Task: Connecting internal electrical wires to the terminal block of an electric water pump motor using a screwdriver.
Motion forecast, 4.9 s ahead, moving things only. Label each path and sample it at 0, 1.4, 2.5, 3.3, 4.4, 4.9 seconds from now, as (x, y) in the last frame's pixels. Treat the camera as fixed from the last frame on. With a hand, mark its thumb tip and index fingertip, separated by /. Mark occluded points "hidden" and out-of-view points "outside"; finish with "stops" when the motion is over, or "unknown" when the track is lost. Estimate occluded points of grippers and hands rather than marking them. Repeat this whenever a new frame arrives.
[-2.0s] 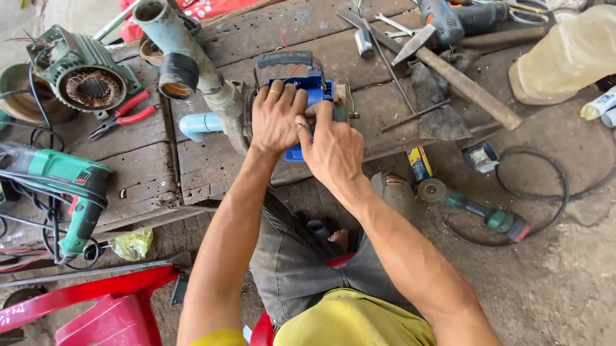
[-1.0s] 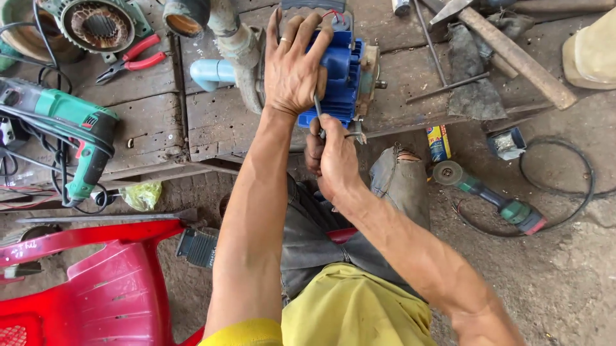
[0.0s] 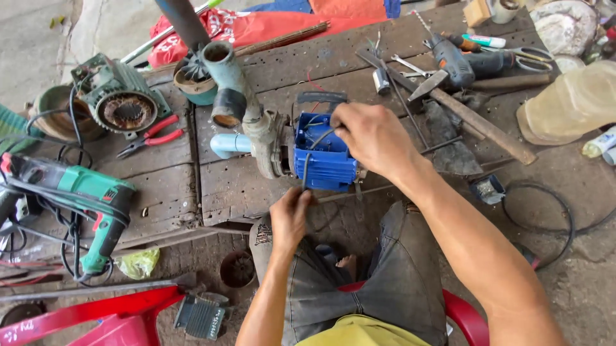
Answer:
short black power cable: (308, 163) (313, 176) (303, 176) (298, 184) stops
left hand: (313, 190)/(315, 197) (313, 139)/(314, 137) (305, 133)/(309, 127) (306, 129)/(307, 125) (310, 133)/(309, 129) (311, 132)/(305, 124)
right hand: (334, 134)/(334, 125) (332, 139)/(328, 132) (323, 134)/(325, 133) (312, 137)/(321, 136) (310, 129)/(300, 127) (306, 129)/(310, 127)

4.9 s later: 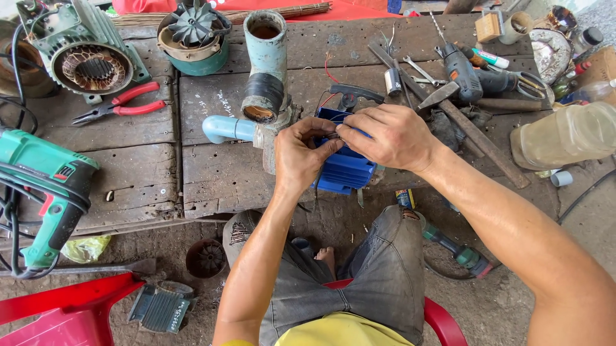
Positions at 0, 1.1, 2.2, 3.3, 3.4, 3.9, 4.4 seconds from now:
short black power cable: (316, 192) (319, 182) (322, 181) (339, 187) (340, 189) (337, 197) (337, 181)
silver capacitor with wire leads: (393, 82) (393, 82) (393, 82) (393, 82) (393, 82) (388, 78) (401, 72)
wooden-handled hammer: (474, 133) (474, 133) (474, 133) (474, 133) (474, 133) (474, 133) (492, 129)
long flat metal file: (404, 77) (404, 77) (404, 77) (404, 77) (404, 77) (404, 77) (391, 67)
left hand: (339, 136)/(333, 126) (335, 138)/(338, 132) (336, 141)/(337, 135) (343, 146)/(342, 143) (346, 152)/(342, 149) (335, 160)/(337, 159) (343, 141)/(339, 144)
right hand: (340, 134)/(344, 131) (345, 128)/(349, 134) (351, 136)/(348, 132) (339, 134)/(345, 140) (337, 145)/(348, 146) (385, 89)/(398, 80) (414, 61)/(404, 78)

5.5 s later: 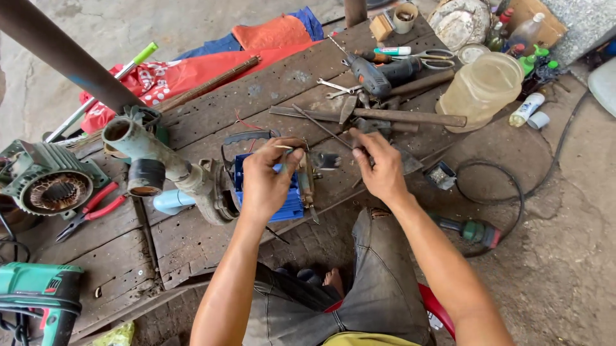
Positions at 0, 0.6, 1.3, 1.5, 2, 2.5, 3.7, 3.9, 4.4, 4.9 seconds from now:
silver capacitor with wire leads: (327, 161) (295, 156) (263, 152) (264, 154) (259, 168) (258, 156) (248, 162) (252, 164) stops
thin round metal rod: (329, 132) (288, 120) hidden hidden hidden hidden (285, 146) stops
left hand: (300, 147)/(305, 143) (260, 130)/(237, 105) (244, 167)/(232, 150) (239, 169)/(234, 150) (234, 174)/(247, 160) (233, 166)/(240, 152) (224, 161)/(229, 157) (234, 163)/(239, 155) (213, 147)/(218, 143) (239, 157)/(249, 150)
right hand: (352, 150)/(348, 133) (296, 106)/(291, 101) (233, 121)/(234, 129) (253, 154)/(252, 142) (249, 146)/(244, 125) (262, 150)/(260, 140) (261, 154)/(247, 147) (260, 157)/(249, 146) (266, 156)/(261, 155) (278, 183)/(259, 155)

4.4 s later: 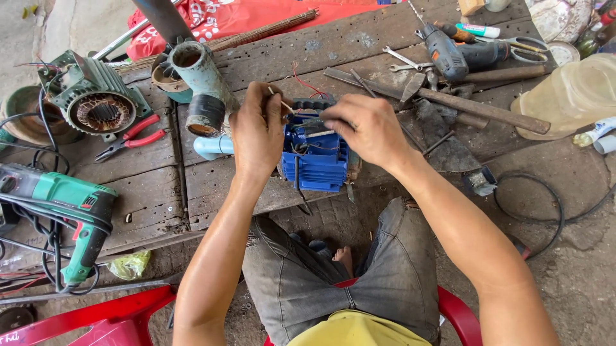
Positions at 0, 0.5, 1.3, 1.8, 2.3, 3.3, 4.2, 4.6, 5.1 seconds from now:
left hand: (278, 98)/(284, 94) (301, 115)/(313, 109) (312, 131)/(317, 126) (311, 141)/(314, 136) (292, 127)/(297, 112) (285, 121)/(275, 110) (300, 129)/(302, 121) (290, 127)/(290, 123) (291, 134)/(306, 128)
right hand: (328, 120)/(323, 117) (331, 151)/(321, 117) (323, 135)/(324, 128) (325, 135)/(322, 134) (327, 132)/(324, 130) (329, 131)/(322, 125) (324, 131)/(318, 123) (313, 126)/(309, 122) (313, 134)/(311, 131)

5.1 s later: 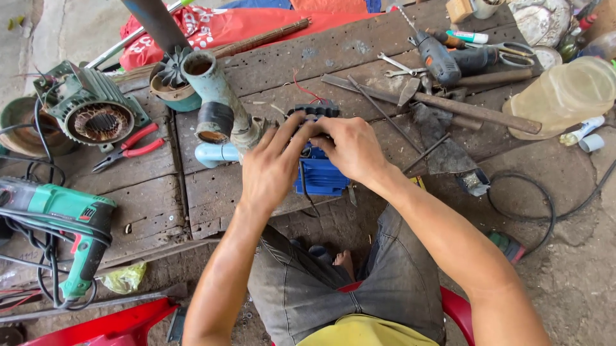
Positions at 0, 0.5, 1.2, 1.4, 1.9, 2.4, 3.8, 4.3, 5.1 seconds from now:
left hand: (297, 139)/(311, 133) (300, 141)/(299, 127) (291, 138)/(309, 122) (302, 135)/(314, 121) (307, 140)/(310, 137) stops
right hand: (316, 138)/(313, 135) (319, 130)/(317, 124) (316, 143)/(315, 131) (319, 145)/(316, 141) (320, 140)/(313, 130) (330, 146)/(321, 127) (317, 129)/(307, 122) (321, 127)/(305, 124) (314, 131)/(325, 134)

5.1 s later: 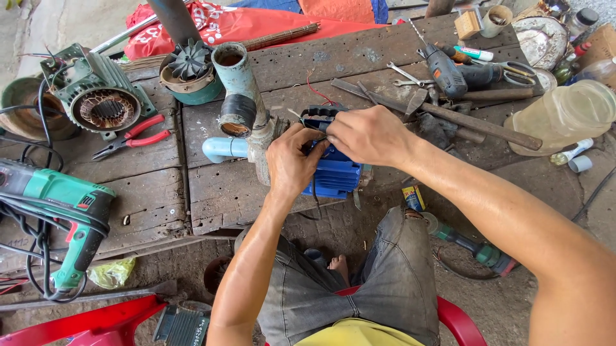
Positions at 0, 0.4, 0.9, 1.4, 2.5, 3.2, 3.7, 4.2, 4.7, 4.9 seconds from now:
left hand: (325, 140)/(322, 136) (323, 140)/(322, 136) (323, 139)/(323, 134) (325, 141)/(323, 137) (300, 144)/(297, 122) (311, 133)/(309, 125) (312, 140)/(300, 124) (315, 140)/(298, 122) (317, 137)/(300, 120) (324, 134)/(300, 115)
right hand: (330, 132)/(340, 136) (342, 126)/(331, 125) (335, 131)/(331, 132) (332, 136)/(327, 128) (330, 137)/(347, 131) (325, 142)/(322, 135) (324, 137)/(312, 133) (323, 140)/(328, 134) (320, 128)/(331, 127) (321, 122)/(326, 127)

